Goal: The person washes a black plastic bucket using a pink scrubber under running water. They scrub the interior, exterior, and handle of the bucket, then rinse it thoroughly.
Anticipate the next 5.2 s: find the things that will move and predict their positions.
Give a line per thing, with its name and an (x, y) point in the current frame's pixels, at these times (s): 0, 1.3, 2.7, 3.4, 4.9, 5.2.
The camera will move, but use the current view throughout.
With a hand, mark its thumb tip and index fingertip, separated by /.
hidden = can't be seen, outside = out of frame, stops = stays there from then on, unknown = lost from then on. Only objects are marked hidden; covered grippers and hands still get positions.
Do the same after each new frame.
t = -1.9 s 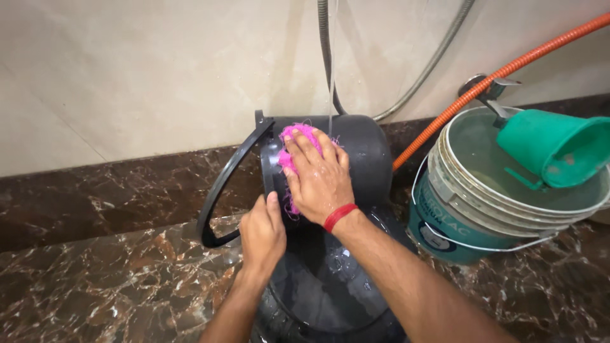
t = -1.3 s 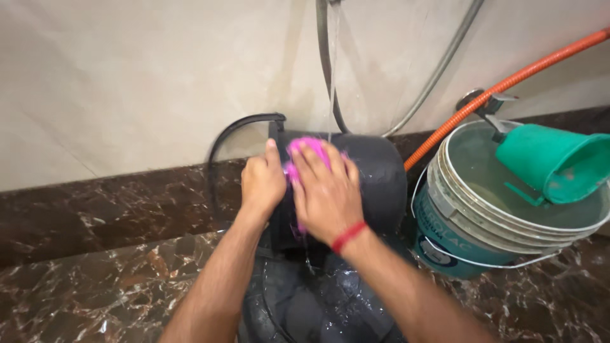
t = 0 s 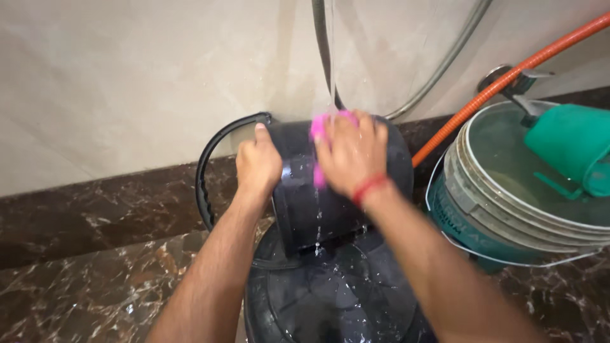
black plastic bucket: (335, 183) (335, 183) (326, 181) (334, 179) (324, 175) (324, 176)
pink scrubber: (329, 133) (349, 166) (298, 153) (296, 168) (353, 128) (312, 155)
left hand: (259, 125)/(265, 152) (257, 124)/(263, 151) (277, 168)/(282, 178) (257, 115)/(267, 125) (255, 135)/(268, 148) (259, 135)/(272, 143)
right hand: (314, 144)/(321, 127) (336, 181)/(334, 151) (304, 189)/(299, 153) (289, 196)/(286, 160) (347, 126)/(356, 108) (306, 184)/(313, 148)

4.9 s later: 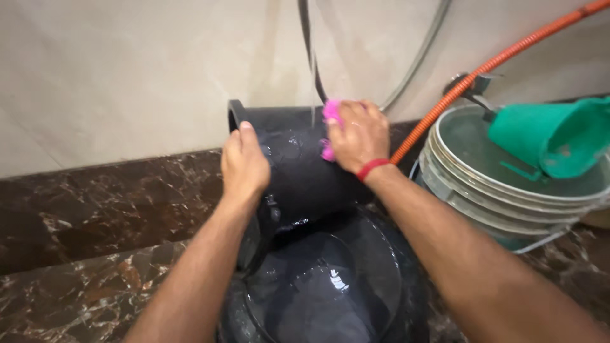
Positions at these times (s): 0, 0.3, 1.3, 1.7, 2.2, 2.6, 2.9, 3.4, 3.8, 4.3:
black plastic bucket: (307, 167) (306, 170) (301, 172) (304, 178) (312, 194) (310, 184) (327, 192) (343, 202) (396, 177) (397, 157)
pink scrubber: (332, 124) (296, 142) (254, 155) (253, 151) (256, 180) (250, 141) (267, 160) (291, 142) (313, 121) (296, 133)
left hand: (243, 125)/(254, 143) (246, 126)/(258, 140) (224, 139)/(248, 154) (222, 143)/(249, 156) (220, 162)/(246, 175) (219, 164)/(243, 176) (228, 163)/(255, 168) (246, 155)/(269, 185) (271, 149)/(306, 163) (275, 149)/(311, 156)
right hand: (327, 120)/(333, 107) (290, 169)/(296, 136) (258, 183)/(246, 153) (262, 179)/(244, 158) (263, 201)/(239, 178) (251, 136)/(253, 133) (271, 188)/(255, 159) (295, 146)/(291, 120) (316, 118)/(317, 109) (300, 134)/(296, 124)

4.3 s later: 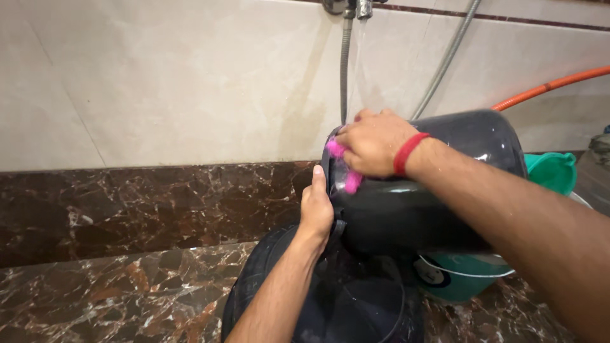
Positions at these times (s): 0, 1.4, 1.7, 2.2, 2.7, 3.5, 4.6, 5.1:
black plastic bucket: (422, 186) (391, 227) (389, 222) (398, 224) (392, 228) (382, 242) (390, 236) (378, 243)
pink scrubber: (341, 157) (349, 180) (354, 170) (363, 199) (345, 157) (327, 164) (348, 143) (328, 156)
left hand: (317, 169)/(344, 178) (325, 171)/(326, 191) (322, 174)/(326, 192) (322, 175)/(324, 197) (322, 179)/(324, 197) (303, 197)/(307, 216) (321, 141)/(316, 161) (294, 156)/(294, 179)
right hand: (347, 158)/(341, 149) (351, 184)/(347, 162) (359, 177)/(350, 157) (369, 213)/(356, 181) (342, 157)/(338, 146) (310, 155)/(319, 162) (356, 132)/(358, 133) (332, 137)/(339, 146)

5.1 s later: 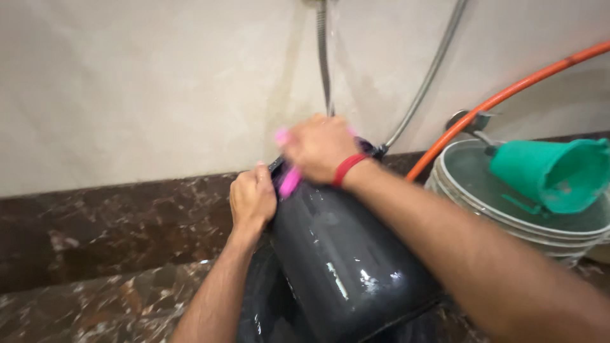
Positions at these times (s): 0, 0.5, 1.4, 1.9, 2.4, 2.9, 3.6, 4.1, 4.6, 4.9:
black plastic bucket: (351, 243) (346, 238) (350, 228) (365, 220) (369, 220) (380, 220) (336, 226) (359, 222) (340, 210) (345, 218)
pink scrubber: (290, 157) (315, 141) (334, 130) (315, 136) (313, 151) (332, 142) (368, 189) (381, 190) (338, 12) (293, 61)
left hand: (257, 159)/(262, 182) (249, 168)/(256, 187) (261, 182)/(270, 186) (280, 194)/(284, 202) (298, 182)/(299, 187) (280, 205)/(264, 194) (242, 94)/(215, 65) (277, 85)/(271, 83) (254, 110)/(255, 137) (257, 102)/(253, 133)
right hand: (291, 138)/(303, 146) (306, 127)/(313, 140) (332, 114)/(335, 122) (302, 124)/(312, 134) (300, 144)/(310, 146) (319, 125)/(339, 128) (356, 171)/(384, 171) (368, 151)/(387, 168) outside/(337, 19) (277, 13)/(305, 44)

